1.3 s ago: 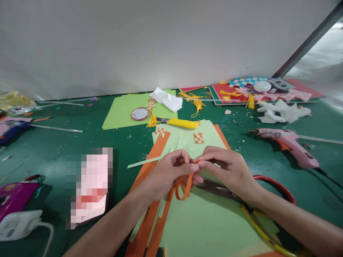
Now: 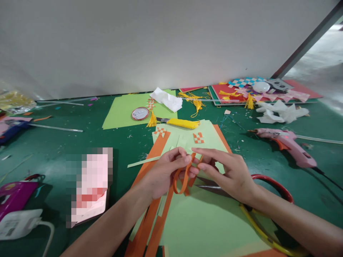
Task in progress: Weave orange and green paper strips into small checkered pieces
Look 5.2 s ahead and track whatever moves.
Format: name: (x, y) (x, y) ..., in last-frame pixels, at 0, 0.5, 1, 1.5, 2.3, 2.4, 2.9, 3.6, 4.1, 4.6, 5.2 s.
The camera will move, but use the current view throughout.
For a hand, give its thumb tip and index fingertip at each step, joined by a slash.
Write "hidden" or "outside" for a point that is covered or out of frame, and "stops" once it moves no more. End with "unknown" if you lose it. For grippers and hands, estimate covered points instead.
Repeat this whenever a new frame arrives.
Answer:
orange paper strip: (184, 184) (185, 186) (187, 189) (186, 189) (186, 188) (186, 188) (187, 189) (190, 192) (197, 162) (200, 160) (200, 152)
left hand: (194, 156)/(185, 161) (194, 157)/(184, 162) (198, 166)/(187, 166) (198, 164)/(187, 164) (194, 158)/(186, 162) (194, 158)/(186, 163) (197, 162)/(187, 164) (198, 161)/(192, 166) (203, 166)/(207, 179) (201, 165)/(200, 182) (194, 157)/(201, 166)
right hand: (200, 163)/(190, 151) (199, 164)/(190, 153) (197, 165)/(190, 165) (199, 163)/(192, 155) (200, 169)/(189, 153) (200, 169)/(189, 153) (201, 162)/(191, 154) (198, 165)/(196, 171) (200, 159)/(202, 168) (204, 153)/(203, 159) (211, 144)/(210, 150)

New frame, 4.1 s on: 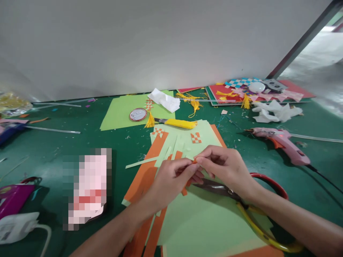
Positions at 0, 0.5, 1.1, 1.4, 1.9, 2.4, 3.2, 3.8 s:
orange paper strip: (194, 162) (197, 160) (197, 152) (198, 150) (200, 148) stops
left hand: (200, 166)/(204, 178) (198, 165)/(197, 181) (191, 156)/(199, 166) (192, 156)/(198, 163) (191, 157)/(191, 176) (191, 159)/(197, 145) (185, 157)/(190, 143) (186, 156)/(182, 140)
right hand: (196, 159)/(199, 168) (200, 152)/(200, 159) (207, 144)/(206, 149) (209, 141)/(209, 148) (214, 136)/(213, 143) (213, 133)/(215, 141) (215, 132)/(223, 144) (216, 132)/(225, 145)

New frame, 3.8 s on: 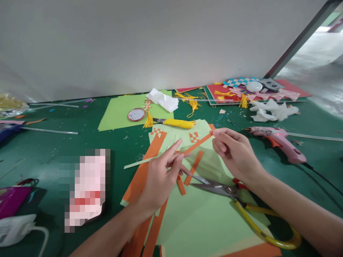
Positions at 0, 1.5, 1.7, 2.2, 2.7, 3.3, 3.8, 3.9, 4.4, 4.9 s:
orange paper strip: (197, 145) (181, 177) (180, 174) (179, 172) (179, 171) (184, 178) (196, 163) (197, 162) (204, 150) (204, 150)
left hand: (183, 155)/(180, 139) (194, 158)/(201, 171) (189, 154)/(199, 166) (187, 152)/(194, 166) (186, 151)/(193, 165) (194, 158)/(199, 172) (198, 166)/(204, 180) (197, 165)/(202, 180) (195, 162)/(201, 176) (193, 160)/(198, 170)
right hand: (213, 131)/(223, 144) (196, 157)/(190, 156) (200, 154)/(191, 142) (199, 158)/(187, 149) (197, 158)/(186, 149) (196, 157)/(194, 162) (198, 155)/(200, 162) (200, 152)/(202, 158) (217, 133)/(218, 139) (218, 132)/(221, 137)

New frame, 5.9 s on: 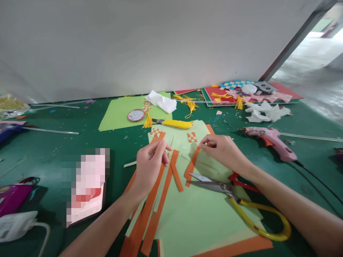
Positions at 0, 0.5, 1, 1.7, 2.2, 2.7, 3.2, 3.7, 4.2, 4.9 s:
light green paper strip: (165, 175) (165, 175) (169, 146) (187, 157) (199, 142) (200, 139) (196, 135) (196, 138) (190, 142) (202, 137)
left hand: (166, 141)/(171, 153) (171, 153)/(173, 144) (167, 152)/(171, 141) (188, 159)/(185, 145) (189, 157)/(193, 164) (186, 155)/(187, 171) (187, 158)/(182, 175) (193, 161)/(183, 167) (191, 162)/(185, 177) (190, 163)/(184, 179)
right hand: (200, 146)/(201, 150) (200, 146)/(197, 143) (200, 147)/(196, 144) (191, 153)/(199, 164) (207, 131)/(212, 141) (213, 125)/(208, 123) (221, 125)/(213, 124) (204, 146)/(196, 132) (191, 157)/(190, 155) (191, 154)/(199, 158)

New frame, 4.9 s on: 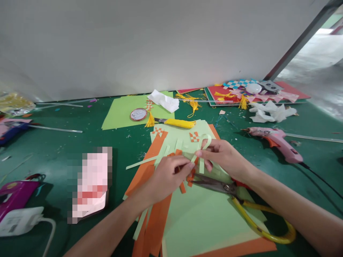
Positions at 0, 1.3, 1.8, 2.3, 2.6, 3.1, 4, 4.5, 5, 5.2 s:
light green paper strip: (206, 137) (204, 137) (201, 141) (212, 138) (214, 138) (213, 138) (215, 136) (216, 136) (208, 185) (193, 159)
left hand: (193, 162)/(187, 179) (193, 159)/(196, 171) (194, 159)/(195, 175) (194, 159)/(201, 174) (195, 161)/(202, 177) (195, 160)/(201, 178) (195, 160)/(204, 178) (196, 160)/(202, 174) (192, 155)/(192, 167) (188, 154)/(188, 163)
right hand: (195, 154)/(202, 158) (192, 156)/(194, 159) (190, 163)/(195, 165) (193, 161)/(201, 167) (194, 161)/(199, 167) (194, 166)/(199, 168) (193, 162)/(201, 169) (193, 159)/(199, 163) (199, 167)/(190, 168) (196, 155)/(191, 151)

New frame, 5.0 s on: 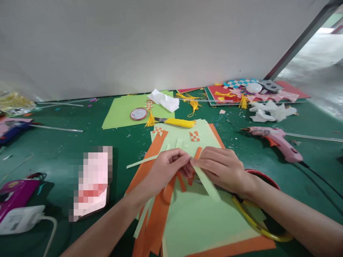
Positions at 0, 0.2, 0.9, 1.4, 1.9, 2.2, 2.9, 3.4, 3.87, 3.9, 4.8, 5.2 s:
light green paper strip: (208, 184) (193, 158) (206, 175) (212, 179) (212, 180) (213, 180) (192, 166) (192, 159) (190, 157) (190, 156) (182, 147) (182, 147)
left hand: (192, 155)/(192, 166) (188, 153)/(188, 162) (194, 161)/(197, 157) (196, 164)/(198, 163) (196, 166)/(197, 163) (197, 166)/(197, 165) (198, 169)/(197, 166) (196, 163)/(191, 169) (187, 156)/(186, 165) (186, 154)/(185, 164) (166, 141)/(165, 150) (167, 140)/(167, 148)
right hand: (199, 166)/(190, 167) (196, 154)/(191, 150) (193, 168)/(199, 172) (195, 170)/(201, 175) (195, 171)/(202, 176) (195, 171)/(201, 176) (195, 166)/(200, 173) (193, 161)/(198, 169) (193, 161)/(200, 169) (193, 160)/(200, 169) (195, 155)/(201, 159) (195, 157)/(203, 159)

